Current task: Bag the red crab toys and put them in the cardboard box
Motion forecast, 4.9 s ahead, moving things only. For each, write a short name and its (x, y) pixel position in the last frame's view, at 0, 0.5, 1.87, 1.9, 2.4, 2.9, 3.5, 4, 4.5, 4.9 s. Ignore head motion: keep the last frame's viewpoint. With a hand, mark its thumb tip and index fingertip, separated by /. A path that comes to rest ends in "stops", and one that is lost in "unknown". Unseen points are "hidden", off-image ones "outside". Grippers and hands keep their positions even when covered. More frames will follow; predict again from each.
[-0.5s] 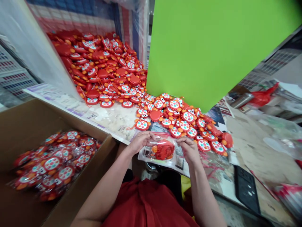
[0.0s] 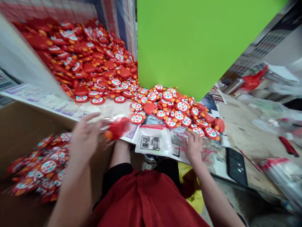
red crab toy: (198, 132) (213, 133) (187, 114) (182, 115) (157, 125) (156, 130) (154, 140) (155, 142) (153, 138) (154, 139)
right hand: (184, 138)/(183, 132) (198, 137)/(194, 133) (185, 121)/(189, 113) (182, 122)/(185, 114) (158, 121)/(156, 119) (162, 127)/(160, 123) (165, 125)/(163, 120) (156, 124)/(152, 117) (196, 131)/(193, 128) (164, 129)/(163, 127)

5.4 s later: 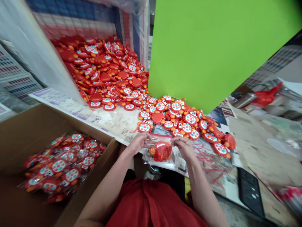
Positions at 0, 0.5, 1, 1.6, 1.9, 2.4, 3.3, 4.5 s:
red crab toy: (162, 151) (77, 140) hidden hidden hidden hidden hidden hidden
red crab toy: (144, 127) (143, 128) (165, 126) (172, 132) (165, 139) (162, 151) stops
clear plastic bag: (161, 150) (75, 140) hidden hidden hidden hidden hidden hidden
clear plastic bag: hidden (157, 151) (161, 152) (165, 152) (165, 153) (162, 151) stops
left hand: (150, 136)/(150, 139) (75, 135)/(72, 127) unknown
right hand: (174, 140)/(172, 141) (142, 132)/(143, 122) (164, 128)/(166, 119) (173, 133)/(174, 125) (162, 131)/(159, 132) (171, 137)/(168, 133) (161, 133)/(158, 128) (172, 141)/(170, 138)

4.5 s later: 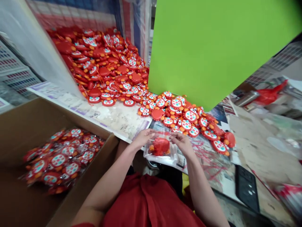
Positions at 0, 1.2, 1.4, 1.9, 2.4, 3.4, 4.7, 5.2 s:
red crab toy: (160, 146) (70, 133) hidden hidden hidden hidden hidden hidden
red crab toy: (157, 114) (156, 114) (155, 115) (162, 121) (175, 123) (176, 126) (161, 147) (162, 149)
clear plastic bag: (160, 146) (72, 132) hidden hidden hidden hidden hidden hidden
left hand: (157, 134)/(157, 133) (69, 132)/(72, 125) (96, 132)/(99, 127) (99, 143)/(88, 134) (93, 160)/(85, 153) (159, 136)/(159, 136) (156, 134)/(155, 132) (159, 135)/(162, 134)
right hand: (171, 137)/(169, 134) (158, 118)/(157, 109) (155, 118)/(155, 106) (161, 123)/(166, 116) (175, 124)/(182, 119) (181, 126)/(184, 123) (164, 132)/(159, 131) (161, 133)/(157, 127)

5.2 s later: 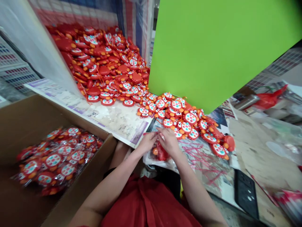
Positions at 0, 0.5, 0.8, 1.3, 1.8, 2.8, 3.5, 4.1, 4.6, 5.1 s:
red crab toy: hidden hidden hidden hidden hidden hidden (189, 130) (173, 131) (162, 141) (159, 153)
left hand: (158, 137)/(161, 137) (157, 138)/(160, 137) (157, 140)/(157, 139) (158, 138)/(159, 136) (157, 140)/(158, 140) (132, 132)/(136, 129) (157, 138)/(155, 136) (159, 141)/(162, 136) (160, 140)/(161, 140) (161, 139)/(161, 138)
right hand: (160, 135)/(156, 129) (188, 138)/(186, 136) (207, 146)/(205, 140) (171, 141)/(168, 139) (176, 144)/(176, 142) (172, 133)/(174, 132) (197, 130)/(194, 129) (176, 132)/(175, 125) (162, 130)/(157, 133) (169, 139)/(166, 133)

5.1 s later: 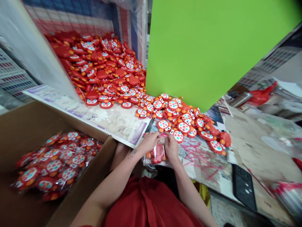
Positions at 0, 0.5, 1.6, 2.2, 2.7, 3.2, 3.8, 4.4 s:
red crab toy: (158, 152) (156, 150) (158, 150) (159, 151) (160, 151) (95, 134) hidden hidden
clear plastic bag: (157, 151) (156, 149) (158, 149) (159, 149) (159, 150) (92, 134) hidden hidden
left hand: (159, 138)/(159, 138) (153, 138)/(153, 140) (154, 139)/(156, 138) (156, 140)/(156, 138) (153, 137)/(152, 139) (90, 130)/(91, 122) (161, 147)/(163, 140) (158, 141)/(156, 142)
right hand: (167, 138)/(164, 132) (169, 137)/(166, 131) (199, 141)/(197, 139) (169, 141)/(168, 139) (173, 140)/(172, 141) (173, 135)/(176, 128) (179, 144)/(172, 132) (180, 141)/(176, 131)

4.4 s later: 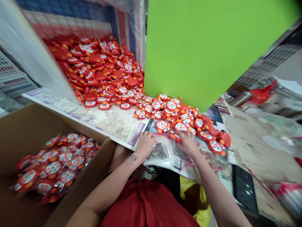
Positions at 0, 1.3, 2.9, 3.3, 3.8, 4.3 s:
red crab toy: (176, 136) (164, 134) (160, 142) (160, 146) (157, 155) (154, 150)
left hand: (157, 142)/(154, 143) (160, 144)/(161, 143) (161, 145)/(159, 144) (160, 144)/(159, 144) (160, 142)/(161, 142) (152, 137)/(151, 136)
right hand: (179, 141)/(175, 132) (168, 136)/(169, 129) (170, 140)/(169, 133) (168, 137)/(168, 132) (168, 134)/(168, 130) (170, 134)/(170, 130)

